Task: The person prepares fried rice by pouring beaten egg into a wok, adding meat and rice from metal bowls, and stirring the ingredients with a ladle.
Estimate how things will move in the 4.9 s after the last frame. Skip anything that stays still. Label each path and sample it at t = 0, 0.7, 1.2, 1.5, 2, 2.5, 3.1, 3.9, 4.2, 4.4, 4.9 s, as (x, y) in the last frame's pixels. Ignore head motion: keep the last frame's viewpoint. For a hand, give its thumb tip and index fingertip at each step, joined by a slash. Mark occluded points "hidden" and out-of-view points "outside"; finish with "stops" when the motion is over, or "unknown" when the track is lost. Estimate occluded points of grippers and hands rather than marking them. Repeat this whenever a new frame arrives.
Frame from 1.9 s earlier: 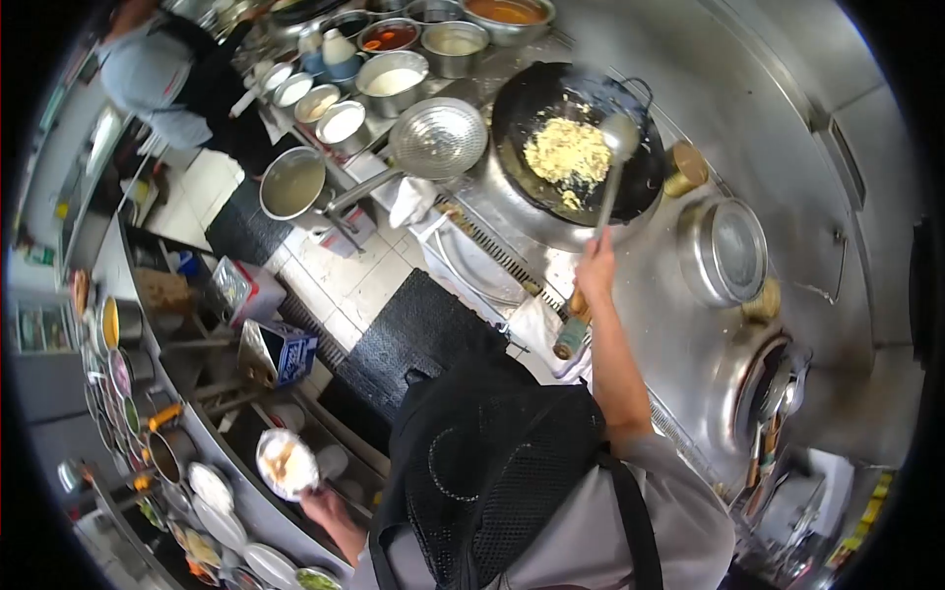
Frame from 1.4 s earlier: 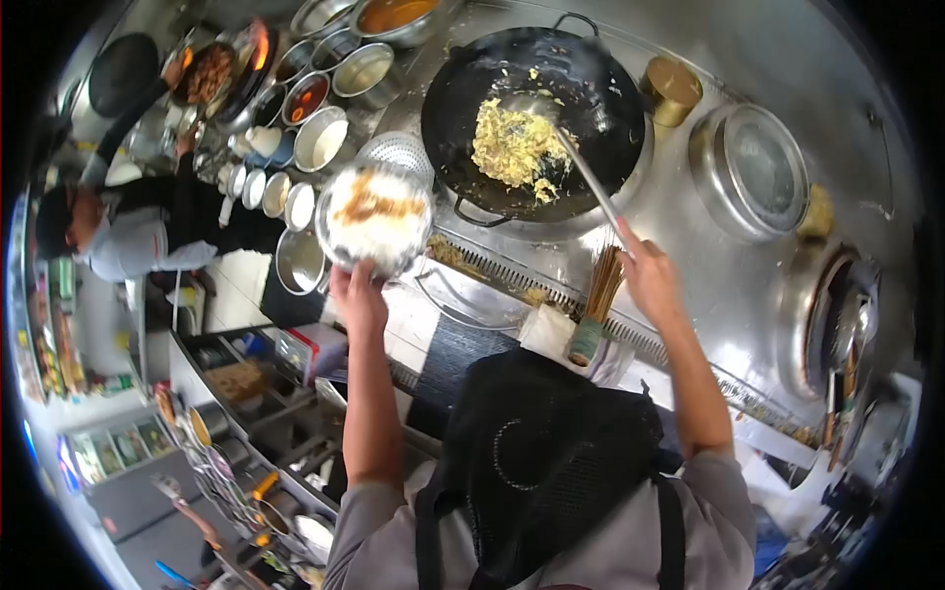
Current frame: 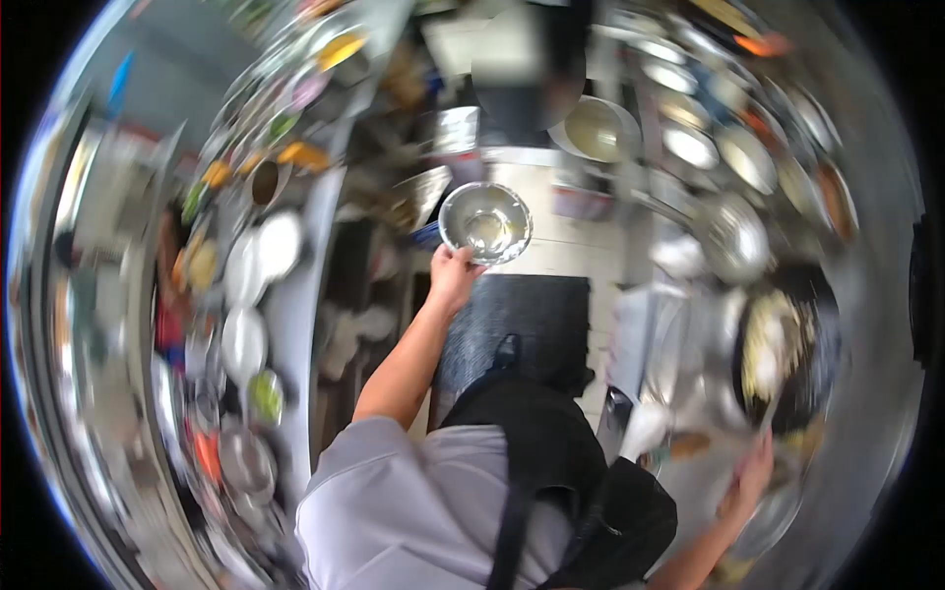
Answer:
metal ladle with wooden handle: (769, 410) (754, 392) (761, 404) (751, 415) (791, 419) (771, 467) (790, 420) (797, 412) (797, 422) (772, 400) (804, 401)
metal bowl for meat and rice: (486, 224) (269, 311) (269, 311) (269, 311) (269, 311) (269, 311) (269, 311) hidden hidden hidden hidden
metal bowl for plain rice: (279, 243) (279, 243) (302, 241) (482, 257) (798, 304) (828, 347) (502, 188) (261, 309) hidden hidden hidden
small white cloth: (678, 255) (678, 255) (678, 255) (678, 255) (678, 255) (678, 255) (678, 255) (678, 255) (678, 255) (678, 255) (715, 277)
left hand: (471, 244)/(467, 238) (289, 306)/(298, 306) (319, 255)/(318, 269) (456, 281)/(458, 270) (766, 299)/(772, 286) (814, 338)/(817, 338) (475, 223)/(455, 212) (365, 311)/(371, 319) (607, 295)/(604, 285) (673, 262)/(668, 244) (720, 281)/(717, 263)
right hand: (756, 439)/(763, 423) (729, 422)/(743, 410) (731, 445)/(745, 438) (727, 454)/(743, 445) (759, 457)/(779, 445) (740, 506)/(761, 493) (769, 450)/(779, 436) (756, 451)/(775, 436) (760, 457)/(779, 444) (750, 441)/(765, 429) (773, 440)/(787, 431)

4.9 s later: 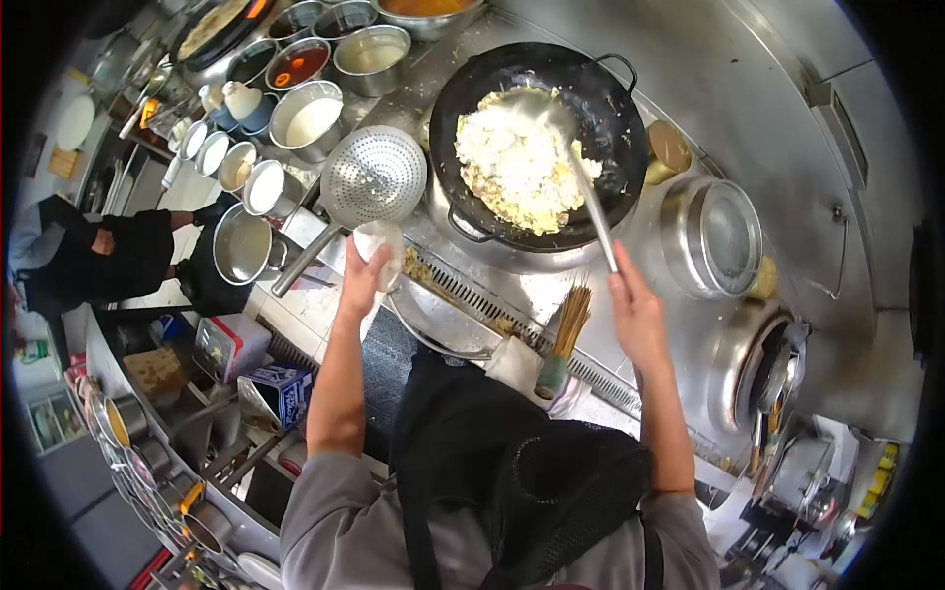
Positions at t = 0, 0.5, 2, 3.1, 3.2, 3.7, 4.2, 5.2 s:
black wok: (537, 146) (537, 146) (510, 205) (526, 154) (529, 151) (527, 148) (531, 148) (537, 149)
metal ladle with wooden handle: (591, 201) (581, 163) (557, 283) (599, 249) (553, 256) (560, 226) (509, 236) (564, 185)
small white cloth: (381, 248) (460, 230) (459, 347) (476, 248) (480, 242) (478, 247) (478, 242) (470, 235)
left hand: (388, 244)/(375, 228) (473, 215)/(473, 218) (473, 334)/(473, 321) (492, 240)/(493, 235) (492, 234)/(493, 229) (489, 243)/(488, 234) (492, 233)/(487, 227) (485, 228)/(488, 225)
right hand: (604, 279)/(611, 246) (570, 269)/(583, 240) (567, 353)/(575, 326) (590, 341)/(609, 304) (572, 312)/(586, 282) (548, 315)/(566, 281) (528, 299)/(542, 270) (553, 255)/(573, 227)

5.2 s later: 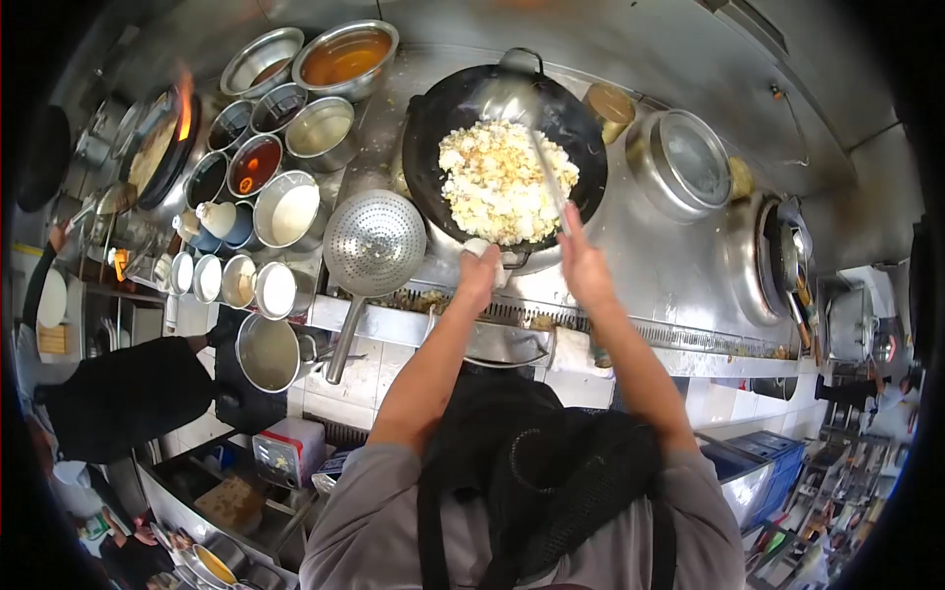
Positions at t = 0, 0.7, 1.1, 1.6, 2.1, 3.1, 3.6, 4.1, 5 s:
black wok: (505, 158) (511, 158) (507, 230) (509, 217) (506, 204) (506, 160) (503, 161) (506, 161) (511, 162)
metal ladle with wooden handle: (549, 180) (604, 227) (608, 334) (567, 292) (559, 259) (558, 234) (543, 209) (534, 223) (578, 224)
small white cloth: (483, 257) (485, 259) (489, 336) (491, 338) (488, 324) (485, 258) stops
left hand: (493, 245)/(494, 242) (498, 245)/(502, 244) (503, 309)/(508, 301) (505, 327)/(502, 321) (500, 315)/(498, 306) (496, 252)/(497, 246) (495, 251)/(494, 247) (491, 250)/(488, 246) (492, 242)/(494, 241)
right hand: (566, 242)/(572, 212) (623, 292)/(627, 264) (671, 365)/(656, 340) (611, 335)/(605, 307) (597, 313)/(593, 283) (586, 289)/(589, 259) (568, 280)/(571, 249) (565, 267)/(565, 234) (607, 271)/(607, 245)

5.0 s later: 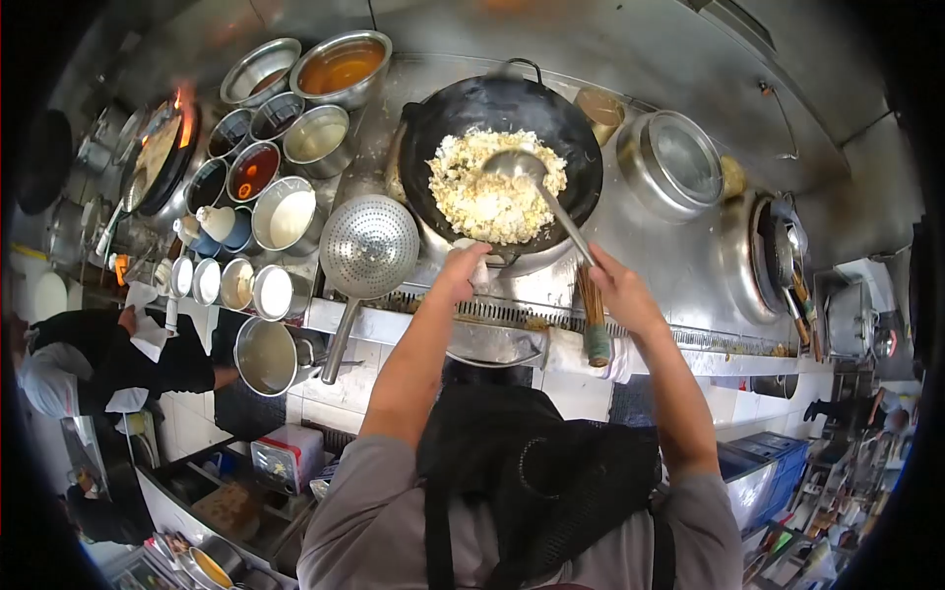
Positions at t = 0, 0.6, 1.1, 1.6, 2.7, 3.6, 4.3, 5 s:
black wok: (501, 165) (507, 226) (511, 216) (493, 212) (489, 158) (492, 160) (490, 157) (502, 217)
metal ladle with wooden handle: (565, 221) (600, 328) (570, 304) (565, 257) (483, 163) (568, 137) (538, 55) (637, 178)
small white cloth: (474, 257) (508, 323) (495, 311) (483, 347) (467, 256) (464, 261) (463, 254) (484, 321)
left hand: (484, 244)/(486, 243) (516, 303)/(516, 297) (502, 312)/(505, 311) (495, 327)/(491, 315) (478, 247)/(468, 241) (476, 254)/(475, 244) (473, 246)/(468, 243) (497, 304)/(496, 295)
right hand: (596, 266)/(595, 241) (652, 359)/(639, 332) (624, 344)/(614, 315) (594, 309)/(592, 279) (429, 133)/(462, 153) (598, 97)/(597, 124) (504, 17)/(512, 40) (638, 110)/(638, 149)

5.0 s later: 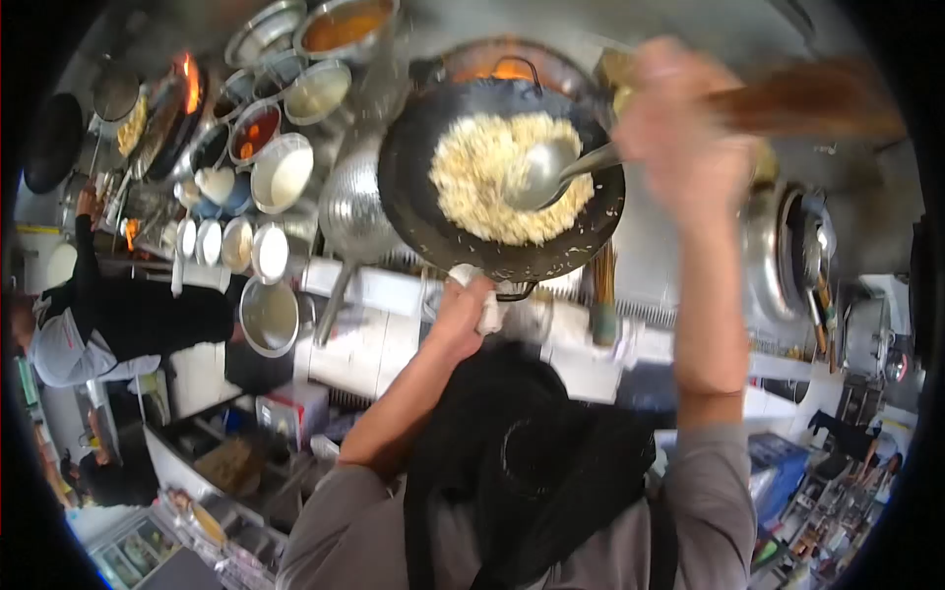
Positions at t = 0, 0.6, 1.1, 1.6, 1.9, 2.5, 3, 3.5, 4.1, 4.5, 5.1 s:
black wok: (502, 180) (498, 148) (502, 124) (502, 118) (500, 118) (501, 120) (503, 120) (503, 115) (503, 142) (506, 177) (502, 145)
metal ladle with wooden handle: (642, 140) (678, 116) (581, 166) (572, 96) (566, 55) (530, 161) (646, 135) (557, 21) (563, 90) (643, 217) (657, 120)
small white cloth: (477, 292) (461, 252) (473, 229) (466, 225) (467, 223) (470, 222) (465, 225) (462, 221) (473, 239) (497, 318) (478, 235)
left hand: (491, 275)/(492, 264) (478, 246)/(476, 236) (484, 225)/(478, 212) (480, 218)/(479, 206) (478, 218)/(476, 209) (480, 213)/(478, 206) (477, 218)/(483, 205) (475, 214)/(474, 209) (485, 234)/(490, 230) (506, 300)/(504, 290) (484, 225)/(484, 220)
right hand: (644, 52)/(645, 103) (811, 100)/(777, 133) (553, 118)/(560, 146) (612, 52)/(616, 81) (583, 5)/(589, 20) (490, 123)/(521, 142) (666, 90)/(662, 108) outside/(564, 10) (552, 34)/(567, 62) (625, 170)/(626, 206) (675, 63)/(677, 111)

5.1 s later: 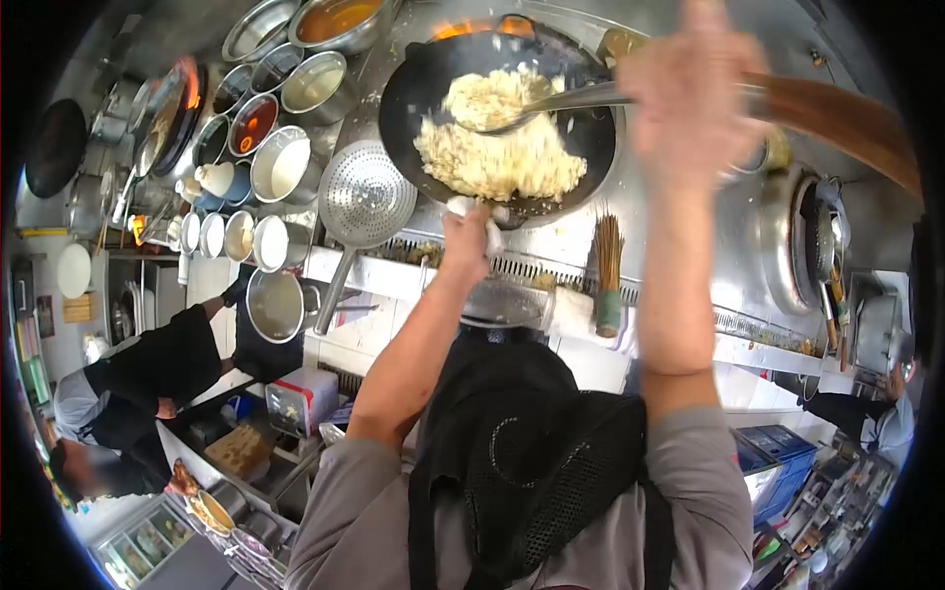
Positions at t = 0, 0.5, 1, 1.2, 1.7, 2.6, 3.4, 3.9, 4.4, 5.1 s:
black wok: (498, 128) (495, 108) (502, 104) (501, 100) (493, 97) (503, 101) (503, 104) (510, 172) (503, 162) (499, 108)
metal ladle with wooden handle: (642, 93) (539, 148) (629, 104) (574, 56) (400, 45) (594, 81) (514, 22) (598, 189) (634, 145) (586, 141)
small white cloth: (474, 221) (473, 212) (468, 217) (468, 214) (461, 205) (465, 210) (465, 211) (496, 257) (492, 302) (478, 218)
left hand: (480, 210)/(480, 206) (486, 200)/(485, 192) (479, 211)/(480, 195) (480, 207)/(482, 192) (477, 196)/(476, 188) (481, 199)/(482, 190) (480, 197)/(482, 191) (501, 244)/(504, 248) (505, 277)/(502, 260) (491, 209)/(485, 195)
right hand: (659, 27)/(666, 82) (572, 129)/(568, 155) (673, 69)/(670, 101) (605, 3)/(610, 29) (347, 62)/(365, 69) (633, 44)/(638, 73) outside/(510, 6) (634, 68)/(634, 110) (619, 98)/(624, 138) (563, 104)/(572, 140)

